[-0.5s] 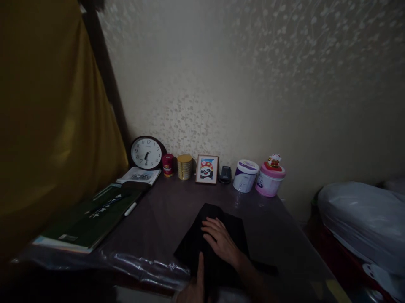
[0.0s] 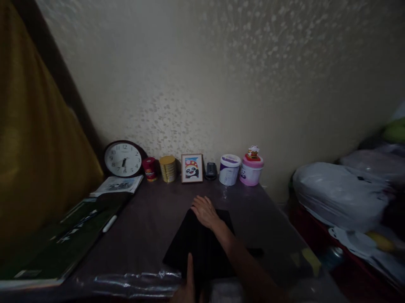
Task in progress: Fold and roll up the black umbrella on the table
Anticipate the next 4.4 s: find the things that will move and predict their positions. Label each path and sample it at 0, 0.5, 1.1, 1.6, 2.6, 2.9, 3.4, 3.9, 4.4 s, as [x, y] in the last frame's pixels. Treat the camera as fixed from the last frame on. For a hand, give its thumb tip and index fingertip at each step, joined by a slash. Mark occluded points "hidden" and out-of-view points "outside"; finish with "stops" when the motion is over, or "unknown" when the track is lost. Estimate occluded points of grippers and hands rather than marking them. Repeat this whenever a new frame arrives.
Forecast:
left hand: [198, 291]/[188, 256] [200, 289]/[188, 256] [200, 288]/[188, 256] [200, 285]/[188, 256] [197, 286]/[187, 260] [197, 291]/[182, 256] [197, 285]/[191, 250] stops
right hand: [193, 210]/[191, 207] [197, 211]/[194, 209] [229, 221]/[227, 216] [229, 225]/[228, 226] [188, 218]/[190, 211] [188, 218]/[189, 210] [185, 228]/[180, 227] [189, 231]/[184, 228] [189, 218]/[185, 218]

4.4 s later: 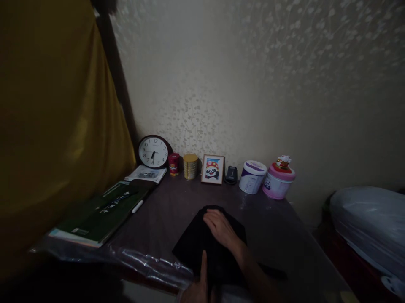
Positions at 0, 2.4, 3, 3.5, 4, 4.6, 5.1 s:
black folding umbrella: [212, 245] [227, 250] [226, 247] [222, 248] stops
right hand: [207, 219]/[202, 218] [265, 267]/[258, 259] [234, 227]/[234, 229] unknown

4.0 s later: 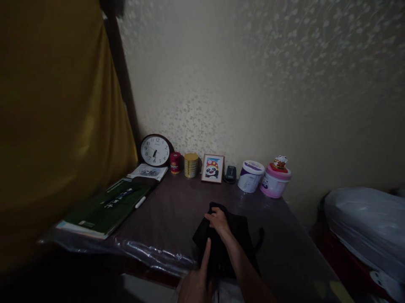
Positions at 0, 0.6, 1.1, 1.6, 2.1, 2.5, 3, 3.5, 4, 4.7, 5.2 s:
left hand: [208, 280]/[204, 243] [208, 277]/[202, 246] [207, 277]/[200, 248] [208, 275]/[200, 248] [209, 274]/[200, 248] [208, 274]/[199, 247] [206, 273]/[199, 250] [207, 278]/[203, 243] [206, 275]/[200, 246] [205, 274]/[199, 247] [205, 272]/[199, 247]

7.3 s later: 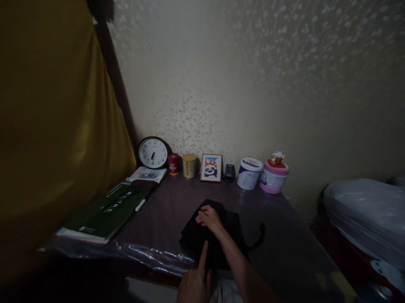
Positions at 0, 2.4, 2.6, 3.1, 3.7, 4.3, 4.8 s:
black folding umbrella: [213, 237] hidden hidden hidden [226, 240] [226, 239] [220, 238]

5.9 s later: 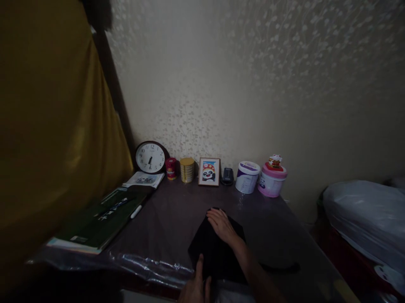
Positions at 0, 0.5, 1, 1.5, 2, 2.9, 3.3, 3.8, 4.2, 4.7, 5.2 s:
right hand: [210, 219]/[205, 217] [209, 221]/[204, 218] [244, 228]/[240, 233] [239, 230]/[238, 232] [232, 224]/[231, 224] [216, 233]/[214, 232] [214, 234]/[203, 218] [204, 218]/[199, 221] [196, 225]/[193, 226] [199, 224]/[194, 225] [215, 221]/[209, 214]

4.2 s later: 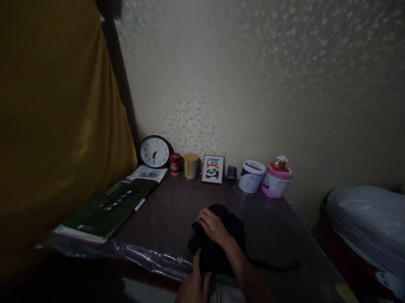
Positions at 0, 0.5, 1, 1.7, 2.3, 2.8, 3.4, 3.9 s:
left hand: [204, 271]/[198, 248] [206, 273]/[206, 249] [203, 274]/[204, 251] [204, 270]/[201, 250] [205, 267]/[199, 247] [205, 268]/[199, 248] [203, 270]/[197, 248] [203, 270]/[201, 244]
right hand: [200, 221]/[197, 222] [203, 220]/[198, 222] [218, 218]/[213, 211] [227, 209]/[225, 205] unknown

